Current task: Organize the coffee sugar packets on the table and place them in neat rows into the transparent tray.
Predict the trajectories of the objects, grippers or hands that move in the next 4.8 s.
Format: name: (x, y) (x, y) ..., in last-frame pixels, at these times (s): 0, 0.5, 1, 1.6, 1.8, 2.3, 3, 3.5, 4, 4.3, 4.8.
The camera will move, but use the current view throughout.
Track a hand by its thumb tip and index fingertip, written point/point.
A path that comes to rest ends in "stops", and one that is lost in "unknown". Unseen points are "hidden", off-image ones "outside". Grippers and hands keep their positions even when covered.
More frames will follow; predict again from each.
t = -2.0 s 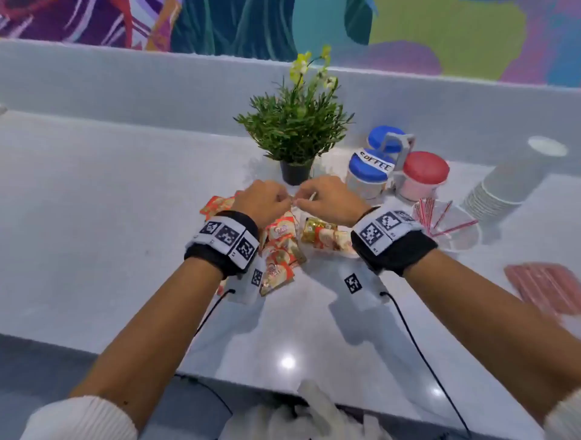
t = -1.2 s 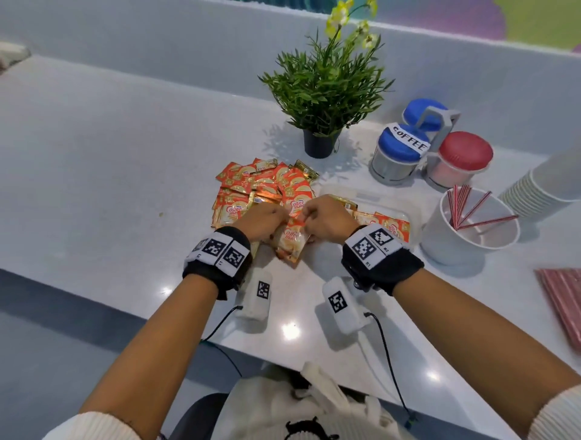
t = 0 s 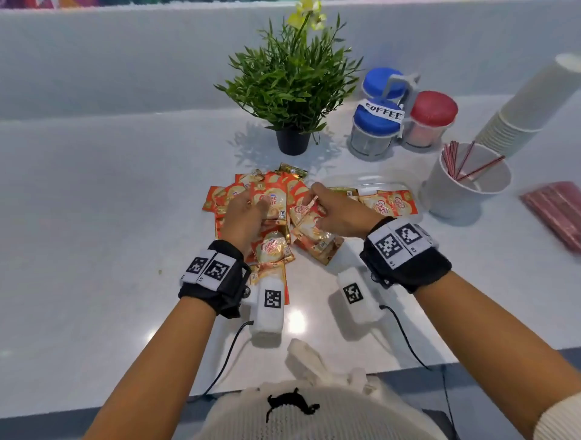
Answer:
stack of orange Coffee-mate packets: (271, 203) (301, 197) (337, 178) (329, 180) (330, 181) (337, 179) (327, 181) (319, 183) (331, 181) (319, 182) (309, 180)
left hand: (269, 194)/(262, 189) (310, 198)/(310, 194) (338, 176)/(349, 170) (330, 175)/(337, 172) (333, 176)/(337, 174) (339, 173)/(350, 168) (329, 173)/(331, 171) (322, 174)/(316, 169) (339, 172)/(330, 167) (331, 171)/(314, 170) (315, 175)/(302, 170)
right hand: (318, 223)/(304, 206) (317, 195)/(326, 188) (348, 170)/(355, 165) (380, 212)/(383, 192) (381, 214)/(383, 202) (365, 168)/(369, 158) (356, 211)/(349, 194) (367, 172)/(368, 177) (343, 182)/(341, 176) (342, 213)/(337, 204) (338, 203)/(333, 189)

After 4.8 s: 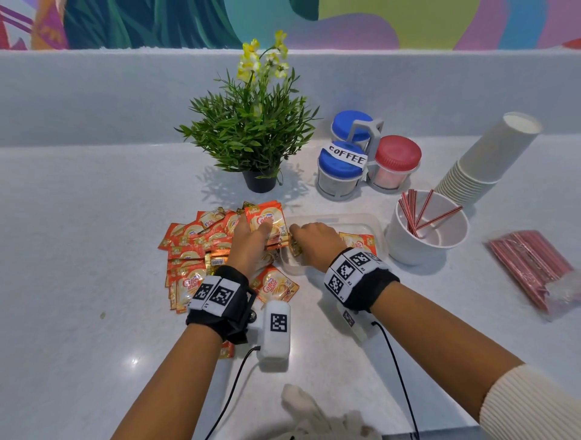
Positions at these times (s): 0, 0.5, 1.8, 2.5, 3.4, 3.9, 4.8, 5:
stack of orange Coffee-mate packets: (267, 222) (274, 223) (288, 222) (290, 220) (301, 218) (318, 218) (308, 228) (303, 227)
orange Coffee-mate packet: (359, 243) (359, 243) (344, 245) (309, 215) hidden hidden hidden hidden
left hand: (271, 218)/(262, 211) (280, 213)/(270, 205) (294, 210)/(286, 201) (295, 216)/(293, 206) (306, 216)/(298, 201) (320, 222)/(310, 205) (294, 243)/(281, 219) (298, 252)/(286, 228)
right hand: (298, 246)/(294, 230) (318, 207)/(314, 211) (347, 243)/(345, 231) (317, 213)/(321, 201) (310, 214)/(311, 194) (319, 236)/(322, 211) (314, 241)/(315, 222) (311, 238)/(316, 223)

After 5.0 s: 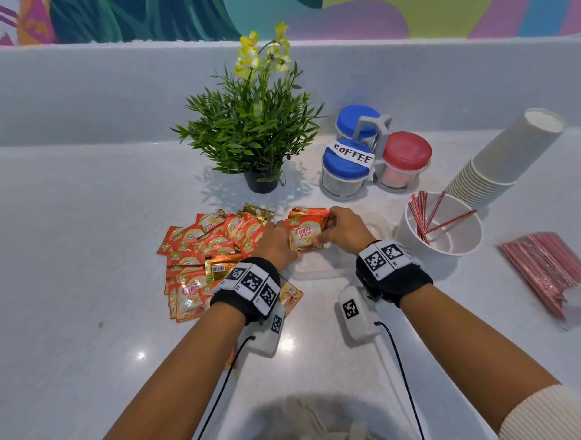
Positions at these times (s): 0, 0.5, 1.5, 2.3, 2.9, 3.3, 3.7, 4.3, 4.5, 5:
stack of orange Coffee-mate packets: hidden hidden hidden (253, 265) (183, 275) (177, 279) (205, 275) (179, 294) (178, 289) (248, 250)
left hand: (302, 256)/(289, 230) (305, 256)/(287, 225) (274, 247)/(263, 232) (240, 261)/(243, 270) (185, 272)/(192, 264) (175, 276)/(188, 269) (188, 269)/(205, 266) (180, 296)/(191, 282) (178, 290)/(189, 278) (245, 260)/(246, 254)
right hand: (315, 242)/(320, 225) (320, 234)/(313, 232) (286, 252)/(281, 246) (263, 267)/(262, 248) (216, 310)/(245, 299) (245, 283)/(255, 288) (215, 266)/(218, 257) (212, 366)/(219, 318) (216, 329)/(223, 327) (261, 248)/(269, 246)

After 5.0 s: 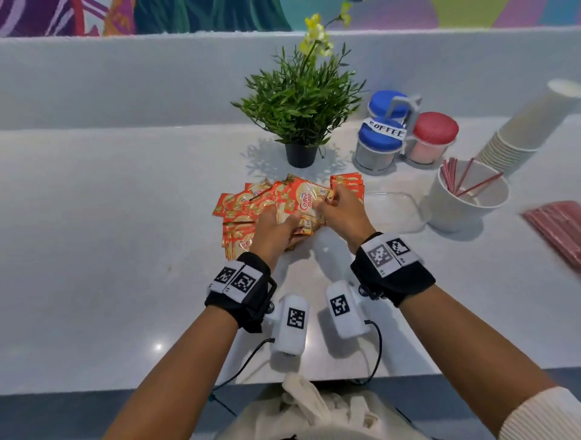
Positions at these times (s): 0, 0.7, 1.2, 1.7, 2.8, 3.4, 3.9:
stack of orange Coffee-mate packets: (300, 203) (343, 200) (357, 187) (349, 210) (343, 202) (342, 207) (348, 215)
left hand: (298, 210)/(296, 209) (347, 189)/(341, 188) (338, 191)/(335, 185) (337, 210)/(330, 200) (352, 220)/(328, 179) (349, 222)/(325, 179) (345, 219)/(327, 191)
right hand: (311, 201)/(318, 200) (356, 203)/(360, 199) (364, 192)/(375, 188) (356, 209)/(365, 203) (343, 207)/(346, 177) (339, 187)/(342, 172) (356, 191)/(368, 174)

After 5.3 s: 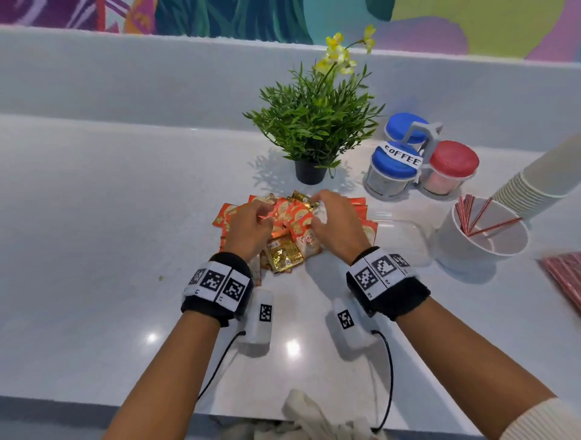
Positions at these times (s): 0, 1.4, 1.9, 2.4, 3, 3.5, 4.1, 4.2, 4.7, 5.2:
stack of orange Coffee-mate packets: hidden (253, 217) (240, 219) (255, 221) (251, 226) (253, 222) (322, 218) (332, 217) (398, 204) (384, 217)
left hand: (270, 215)/(273, 205) (258, 226)/(254, 212) (245, 227)/(247, 216) (249, 222)/(261, 213) (249, 231)/(242, 212) (251, 227)/(250, 213) (323, 225)/(312, 211) (338, 227)/(324, 209) (367, 225)/(343, 196) (375, 234)/(339, 195)
right hand: (315, 216)/(311, 197) (282, 221)/(275, 208) (284, 262)/(285, 230) (280, 223)/(286, 213) (280, 252)/(293, 230) (289, 235)/(297, 238) (334, 219)/(334, 214) (339, 223)/(336, 221) (406, 203)/(408, 195) (397, 219)/(393, 214)

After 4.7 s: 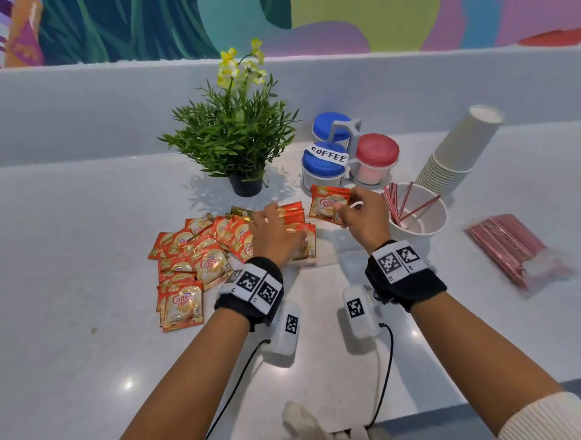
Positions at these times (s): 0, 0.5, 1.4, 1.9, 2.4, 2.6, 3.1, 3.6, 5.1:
stack of orange Coffee-mate packets: (329, 204) (321, 217) (318, 219) stops
stack of orange Coffee-mate packets: hidden hidden hidden hidden hidden hidden hidden (200, 264) (178, 263)
left hand: (304, 229)/(277, 205) (317, 235)/(275, 204) (311, 234)/(272, 200) (311, 230)/(267, 198) (213, 244)/(210, 235) (202, 262)/(201, 252) (200, 282)/(194, 259) (212, 260)/(209, 258) (149, 248)/(163, 247)
right hand: (336, 202)/(338, 192) (334, 217)/(331, 213) (331, 206)/(334, 190) (338, 210)/(337, 196) (246, 263)/(238, 258) (256, 274)/(237, 255) (254, 261)/(248, 258) (197, 239)/(193, 240) (176, 251)/(182, 255)

